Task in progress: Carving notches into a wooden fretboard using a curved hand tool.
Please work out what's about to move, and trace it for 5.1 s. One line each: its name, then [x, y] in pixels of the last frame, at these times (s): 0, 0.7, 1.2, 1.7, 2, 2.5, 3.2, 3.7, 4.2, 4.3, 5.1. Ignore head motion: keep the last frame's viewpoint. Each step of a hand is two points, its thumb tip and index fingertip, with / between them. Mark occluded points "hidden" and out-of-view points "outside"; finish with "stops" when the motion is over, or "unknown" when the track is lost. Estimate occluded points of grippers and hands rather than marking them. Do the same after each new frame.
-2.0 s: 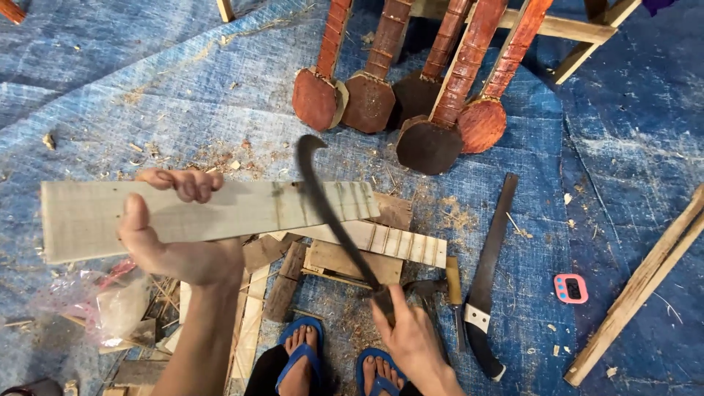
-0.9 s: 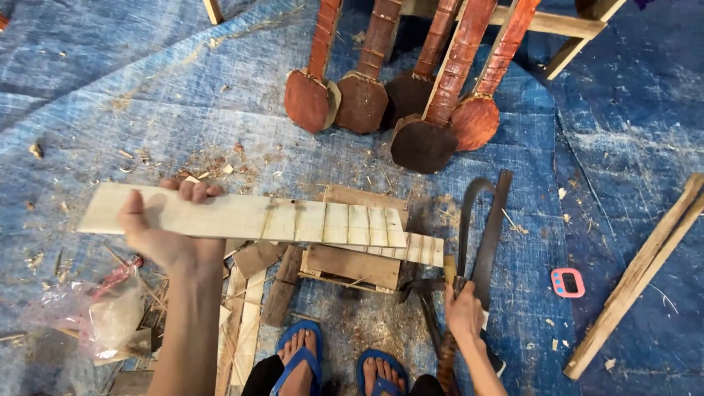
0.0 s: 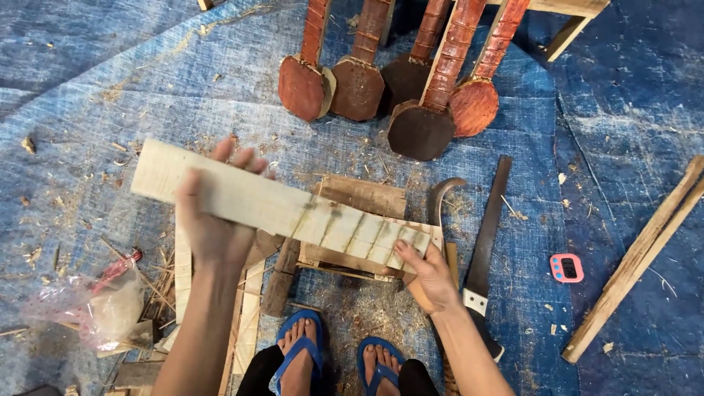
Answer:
pale wooden fretboard: [284, 209] [299, 194] [301, 183] [320, 203] [300, 195] [180, 251] [222, 229] stops
pale wooden fretboard: [431, 234] [431, 234] [431, 234] [431, 234] [431, 234] [431, 234] [431, 234] [382, 200] [382, 185] [377, 191] [344, 200]
curved billhook knife: [440, 240] [440, 240] [440, 240] [440, 240] [440, 240] [440, 240] [440, 240] [448, 264] [512, 241] [511, 234] [399, 242]
left hand: [201, 171]/[233, 145] [334, 224]/[325, 198] [338, 232]/[340, 224] [324, 210]/[333, 186] [322, 213]/[315, 182] [212, 273]/[179, 260] [283, 243]/[297, 202] [306, 250]/[297, 210] [332, 247]/[328, 232] [335, 243]/[329, 220] [307, 274]/[324, 224]
right hand: [405, 248]/[401, 237] [397, 260]/[406, 246] [400, 263]/[396, 252] [395, 274]/[402, 259] [386, 277]/[389, 253] [368, 303]/[363, 288] [385, 304]/[383, 290] [441, 286]/[460, 271] [493, 262]/[495, 245] [487, 259]/[488, 241] [421, 272]/[425, 257]

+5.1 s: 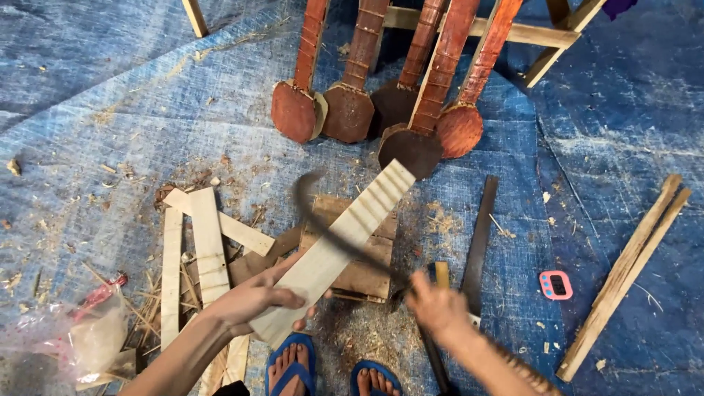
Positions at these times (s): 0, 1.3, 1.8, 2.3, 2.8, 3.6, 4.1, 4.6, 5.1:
pale wooden fretboard: [333, 253] [336, 253] [332, 271] [314, 272] [305, 290] [325, 290] [349, 290] [338, 288] [336, 279]
curved billhook knife: [391, 273] [397, 300] [442, 297] [491, 325] outside [464, 308] [447, 303] [453, 306] [496, 315]
left hand: [298, 301]/[315, 248] [283, 334]/[305, 261] [266, 376]/[300, 290] outside/[273, 311] outside/[248, 369] [256, 384]/[292, 305] [295, 348]/[321, 288] [286, 346]/[314, 293] [266, 354]/[298, 292]
right hand: [414, 292]/[417, 277] [425, 322]/[428, 301] [465, 306]/[471, 296] [487, 322]/[498, 312] [500, 368]/[513, 362] [461, 313]/[469, 302] [447, 324]/[450, 313] [445, 329]/[448, 317] [473, 312]/[476, 314]

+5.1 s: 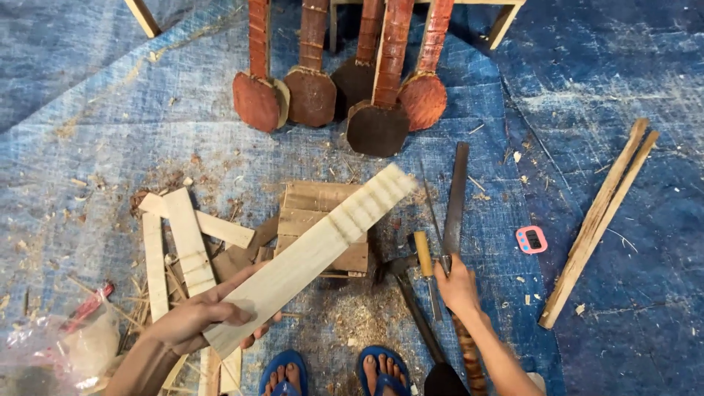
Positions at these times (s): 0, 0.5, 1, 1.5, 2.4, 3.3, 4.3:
pale wooden fretboard: [311, 255] [330, 229] [347, 223] [321, 230] [301, 209] [307, 243] [272, 242]
curved billhook knife: [444, 259] [412, 279] [344, 323] stops
left hand: [241, 320]/[268, 266] [258, 313]/[278, 267] [286, 313]/[303, 272] [310, 251]/[311, 224] [282, 247]/[288, 226] [298, 260]/[300, 245] [262, 247]/[255, 229]
right hand: [439, 268]/[443, 270] [420, 293]/[430, 278] [351, 229]/[348, 214] [324, 242]/[324, 218] [369, 211]/[363, 218] [319, 256]/[311, 249] [296, 241]/[298, 220]

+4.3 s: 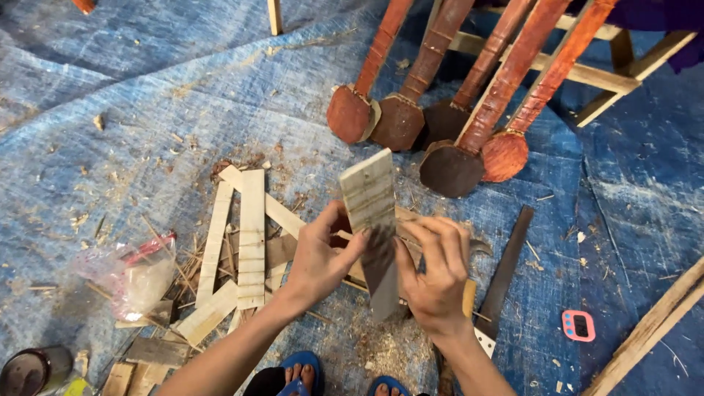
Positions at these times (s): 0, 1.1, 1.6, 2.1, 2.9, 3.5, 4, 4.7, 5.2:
pale wooden fretboard: [375, 236] [387, 254] [397, 265] [390, 275] [390, 277] [395, 271] [392, 276] [388, 284] [378, 220]
left hand: [366, 238]/[364, 220] [383, 241]/[378, 235] [394, 262]/[390, 255] [387, 248]/[380, 247] [397, 257]/[388, 253] [395, 253]/[387, 252] [396, 255]/[390, 253] [394, 256]/[390, 253] [364, 227]/[365, 234]
right hand: [395, 242]/[406, 224] [408, 221]/[405, 223] [421, 247]/[425, 245] [453, 240]/[454, 238] [409, 236]/[408, 238] [408, 236]/[408, 236] [416, 232]/[414, 231] [413, 234]/[412, 237] [411, 268]/[415, 243]

